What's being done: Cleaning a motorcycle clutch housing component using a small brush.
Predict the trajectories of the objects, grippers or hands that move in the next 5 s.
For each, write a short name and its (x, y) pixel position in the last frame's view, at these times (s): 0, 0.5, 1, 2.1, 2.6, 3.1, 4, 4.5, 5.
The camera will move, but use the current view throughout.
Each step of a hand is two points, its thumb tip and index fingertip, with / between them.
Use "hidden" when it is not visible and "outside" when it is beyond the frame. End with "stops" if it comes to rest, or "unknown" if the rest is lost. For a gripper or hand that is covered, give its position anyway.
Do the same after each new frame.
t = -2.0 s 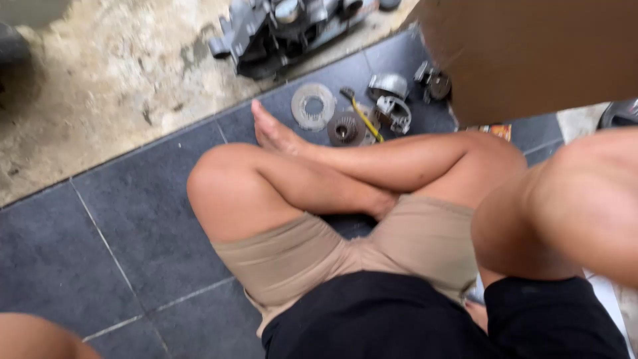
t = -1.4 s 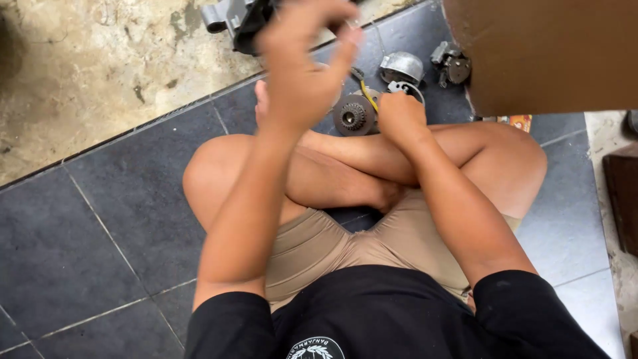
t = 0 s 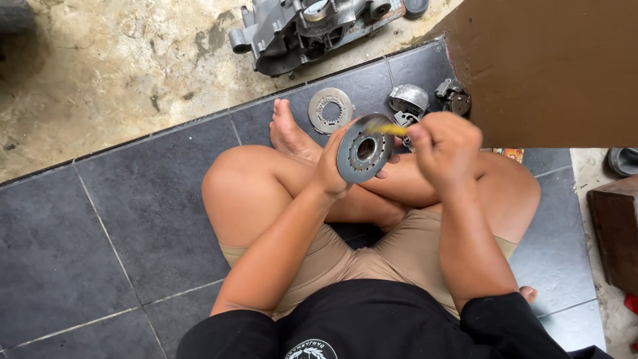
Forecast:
round metal clutch disc with gear hub: (365, 149) (378, 150) (378, 158) (365, 161) (369, 160) (377, 160) (379, 150) (374, 162) (380, 157)
small yellow-handled wire brush: (399, 131) (369, 169) (405, 135) (390, 144) (382, 149) (383, 161) (387, 162) (374, 175) (392, 156)
left hand: (351, 127)/(378, 123) (375, 140)/(391, 129) (374, 132)/(398, 127) (361, 142)/(377, 137) (363, 143)/(378, 136) (380, 149)/(391, 145) (373, 145)/(383, 128) (367, 143)/(388, 153) (374, 139)/(386, 142)
right hand: (409, 127)/(417, 146) (389, 155)/(404, 161) (414, 132)/(423, 154) (406, 139)/(421, 158) (404, 135)/(416, 153) (383, 159)/(408, 160) (386, 154)/(409, 165) (375, 163)/(403, 172) (389, 151)/(414, 165)

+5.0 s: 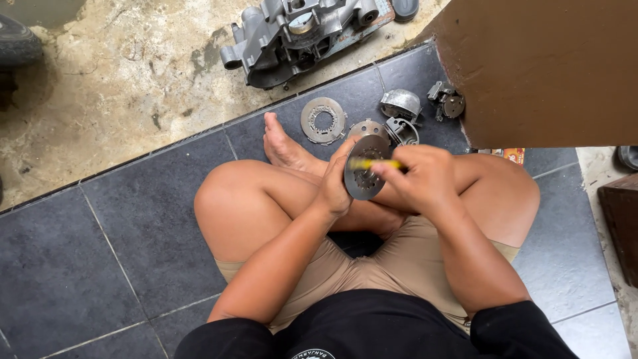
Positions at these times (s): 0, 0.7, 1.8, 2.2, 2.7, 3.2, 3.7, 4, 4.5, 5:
small yellow-handled wire brush: (384, 165) (393, 149) (385, 158) (394, 148) (390, 150) (386, 155) (377, 175) (387, 157) stops
left hand: (358, 152)/(370, 155) (357, 150)/(370, 155) (359, 150)/(370, 165) (356, 150)/(373, 153) (353, 154)/(373, 160) (354, 146)/(372, 156) (356, 145)/(372, 165) (362, 152)/(375, 170) (360, 153)/(375, 164) (352, 147)/(377, 143)
right hand: (376, 163)/(401, 175) (388, 149)/(405, 166) (380, 162)/(402, 179) (392, 151)/(392, 159) (385, 156)/(385, 162) (386, 158)/(386, 164) (381, 163)/(384, 169) (383, 162)/(385, 168) (385, 160)/(389, 162) (385, 153)/(385, 159)

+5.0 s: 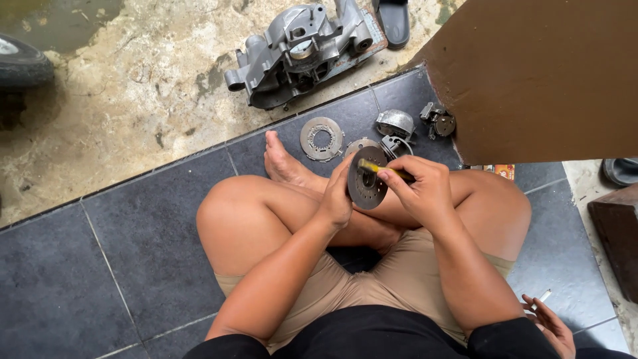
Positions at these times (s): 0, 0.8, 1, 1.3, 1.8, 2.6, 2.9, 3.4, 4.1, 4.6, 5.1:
left hand: (352, 164)/(375, 161) (353, 160)/(372, 165) (351, 158)/(371, 166) (349, 157)/(369, 165) (351, 157)/(368, 165) (350, 156)/(368, 167) (351, 157)/(367, 167) (350, 160)/(369, 168) (342, 161)/(361, 172) (351, 164)/(368, 175) (348, 160)/(366, 164)

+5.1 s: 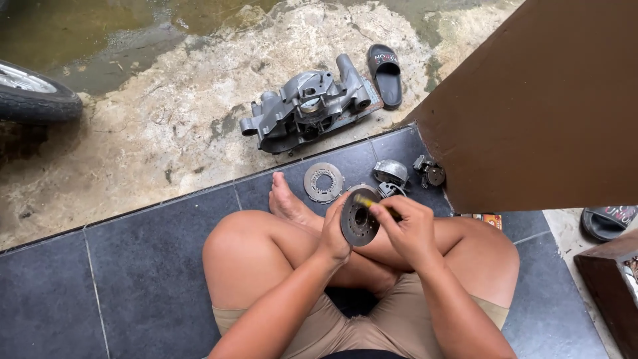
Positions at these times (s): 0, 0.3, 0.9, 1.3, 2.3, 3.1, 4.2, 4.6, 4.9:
small yellow-handled wire brush: (378, 206) (376, 206) (378, 206) (378, 210) (375, 218) (372, 220) (376, 217) (383, 207) (374, 218)

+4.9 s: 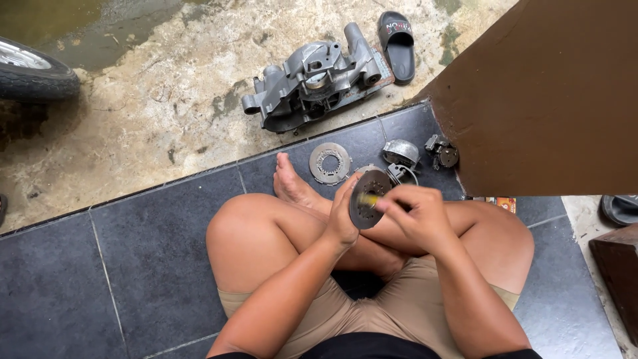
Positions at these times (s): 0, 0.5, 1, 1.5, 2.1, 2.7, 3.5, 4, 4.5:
small yellow-handled wire brush: (383, 202) (381, 199) (385, 186) (384, 192) (380, 196) (381, 192) (371, 213) (374, 214) (378, 212)
left hand: (359, 184)/(375, 188) (358, 184)/(374, 190) (354, 179)/(367, 190) (355, 184)/(370, 194) (355, 189)/(371, 188) (352, 189)/(373, 191) (373, 199)/(371, 189) (368, 193)/(373, 198) (370, 191)/(376, 196)

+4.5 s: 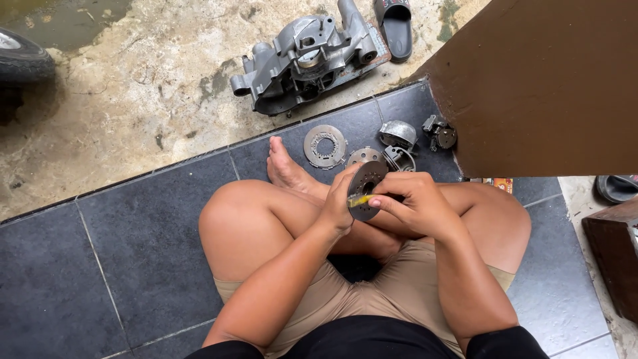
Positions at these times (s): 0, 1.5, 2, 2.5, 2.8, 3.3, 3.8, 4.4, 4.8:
round metal clutch disc with gear hub: (366, 189) (348, 236) (383, 216) (397, 226) (387, 262) (365, 206) (359, 202) stops
small yellow-handled wire brush: (373, 199) (370, 223) (421, 208) (445, 216) (442, 247) (422, 189) (360, 222) (370, 200) (360, 221)
left hand: (365, 178)/(370, 183) (340, 218)/(351, 216) unknown
right hand: (376, 188)/(377, 196) (359, 233)/(361, 212) (403, 205)/(407, 217) (419, 211)/(419, 223) (406, 239)/(405, 251) (418, 201)/(418, 182) (372, 223)/(361, 212) (384, 212)/(369, 201) (378, 224)/(362, 214)

